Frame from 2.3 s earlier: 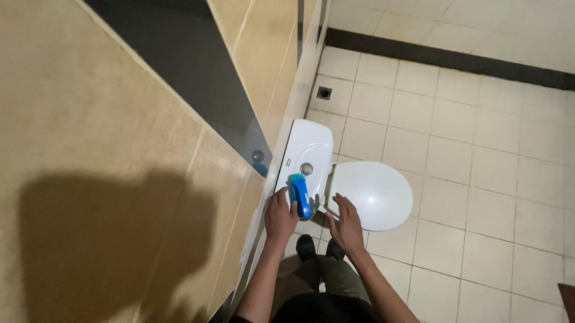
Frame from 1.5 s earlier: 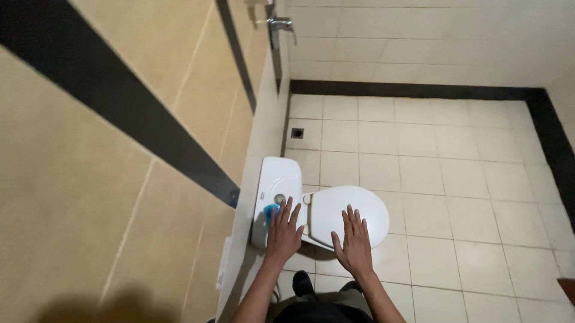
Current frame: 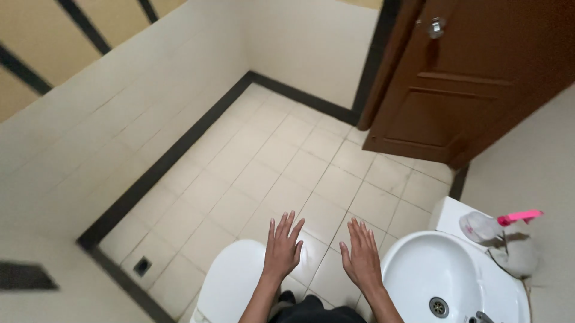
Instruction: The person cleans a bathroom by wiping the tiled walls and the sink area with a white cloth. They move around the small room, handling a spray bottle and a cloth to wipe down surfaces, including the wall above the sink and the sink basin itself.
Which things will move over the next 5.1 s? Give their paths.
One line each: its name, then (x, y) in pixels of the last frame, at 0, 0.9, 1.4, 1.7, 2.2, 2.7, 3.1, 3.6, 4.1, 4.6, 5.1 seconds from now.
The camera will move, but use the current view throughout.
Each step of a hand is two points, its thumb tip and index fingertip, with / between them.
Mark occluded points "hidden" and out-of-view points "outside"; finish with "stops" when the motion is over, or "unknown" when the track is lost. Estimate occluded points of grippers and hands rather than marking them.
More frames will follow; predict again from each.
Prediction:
left hand: (301, 242)/(302, 218) (310, 226)/(325, 212) (343, 224)/(351, 198) (361, 221)/(369, 196) (371, 206)/(383, 184) (368, 170)/(379, 147) (362, 153)/(372, 133) (368, 139)/(378, 119) (391, 121)/(399, 101) (412, 116)/(417, 97) (418, 111)/(421, 93)
right hand: (342, 243)/(351, 222) (357, 254)/(366, 237) (372, 240)/(396, 221) (386, 236)/(409, 219) (396, 225)/(419, 211) (397, 186)/(419, 174) (390, 168)/(410, 158) (396, 153)/(417, 142) (419, 136)/(439, 127) (438, 133)/(453, 124) (441, 127)/(457, 118)

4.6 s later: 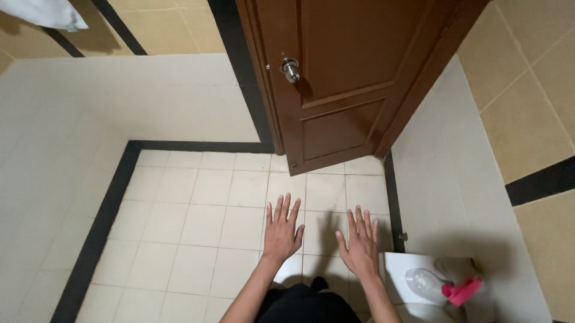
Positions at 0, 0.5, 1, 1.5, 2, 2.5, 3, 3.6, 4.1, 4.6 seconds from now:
left hand: (302, 226)/(297, 199) (307, 210)/(301, 185) (307, 171)/(303, 148) (293, 149)/(290, 126) (298, 133)/(294, 111) (302, 111)/(296, 88) (286, 113)/(275, 91) (257, 135)/(240, 114) (244, 158)/(225, 139) (244, 153)/(221, 140)
right hand: (340, 232)/(351, 210) (340, 217)/(353, 196) (336, 182)/(350, 162) (320, 154)/(334, 137) (322, 131)/(334, 115) (327, 104)/(333, 88) (306, 105)/(307, 88) (276, 120)/(272, 103) (263, 143)/(256, 126) (261, 136)/(250, 120)

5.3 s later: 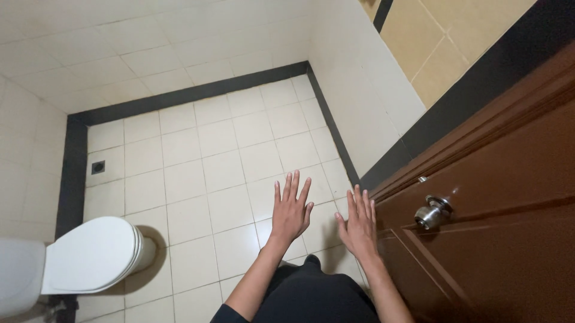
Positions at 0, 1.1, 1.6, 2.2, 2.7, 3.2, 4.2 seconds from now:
left hand: (312, 203)/(308, 177) (307, 180)/(302, 155) (292, 157)/(290, 132) (282, 143)/(280, 119) (282, 124)/(278, 98) (293, 101)/(287, 79) (285, 62)/(284, 41)
right hand: (339, 214)/(352, 191) (333, 191)/(344, 169) (317, 170)/(331, 152) (307, 153)/(320, 135) (306, 130)/(318, 111) (317, 108)/(328, 90) (305, 75)/(317, 60)

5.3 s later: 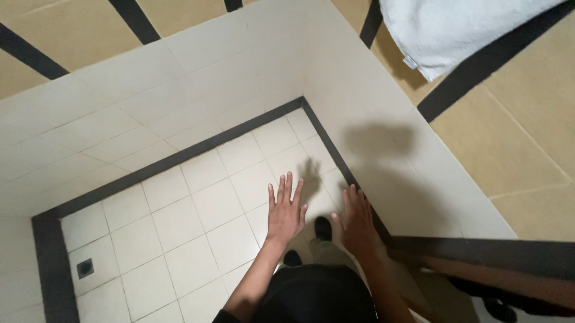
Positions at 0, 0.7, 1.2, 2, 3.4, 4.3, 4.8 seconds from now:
left hand: (306, 205)/(300, 179) (307, 165)/(298, 140) (314, 147)/(302, 124) (317, 133)/(305, 111) (268, 121)/(260, 98) (265, 91)/(253, 70) (257, 65)/(244, 45)
right hand: (335, 215)/(347, 191) (335, 165)/(343, 142) (340, 148)/(345, 124) (341, 135)/(345, 112) (291, 123)/(300, 102) (297, 92)/(304, 71) (294, 60)/(299, 37)

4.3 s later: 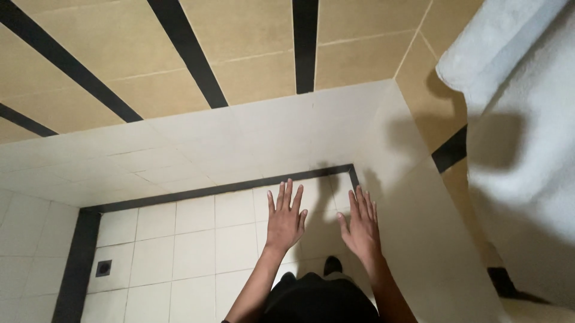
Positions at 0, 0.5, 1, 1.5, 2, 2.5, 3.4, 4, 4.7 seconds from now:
left hand: (306, 210)/(299, 185) (306, 180)/(298, 158) (312, 170)/(304, 146) (318, 176)/(309, 155) (303, 165)/(297, 143) (283, 154)/(278, 132) (263, 135)/(254, 114) (253, 120)/(239, 101) (264, 114)/(250, 95)
right hand: (341, 213)/(354, 191) (346, 181)/(358, 158) (348, 169)/(358, 147) (348, 175)/(357, 153) (330, 167)/(341, 145) (310, 158)/(322, 140) (289, 133)/(297, 112) (277, 114)/(278, 93) (288, 110)/(290, 90)

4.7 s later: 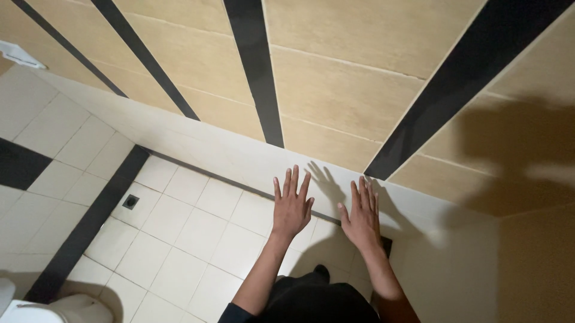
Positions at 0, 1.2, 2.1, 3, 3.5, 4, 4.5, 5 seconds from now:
left hand: (311, 199)/(306, 172) (272, 199)/(264, 174) (231, 198)/(220, 174) (198, 169)/(180, 149) (189, 160)/(168, 142) (187, 166)/(163, 150) (184, 179)/(159, 164) (148, 196)/(121, 181)
right hand: (341, 204)/(355, 182) (303, 202)/(315, 179) (264, 197)/(274, 175) (225, 160)/(225, 136) (207, 150)/(201, 127) (204, 156)/(197, 134) (201, 167)/(192, 145) (168, 183)/(161, 161)

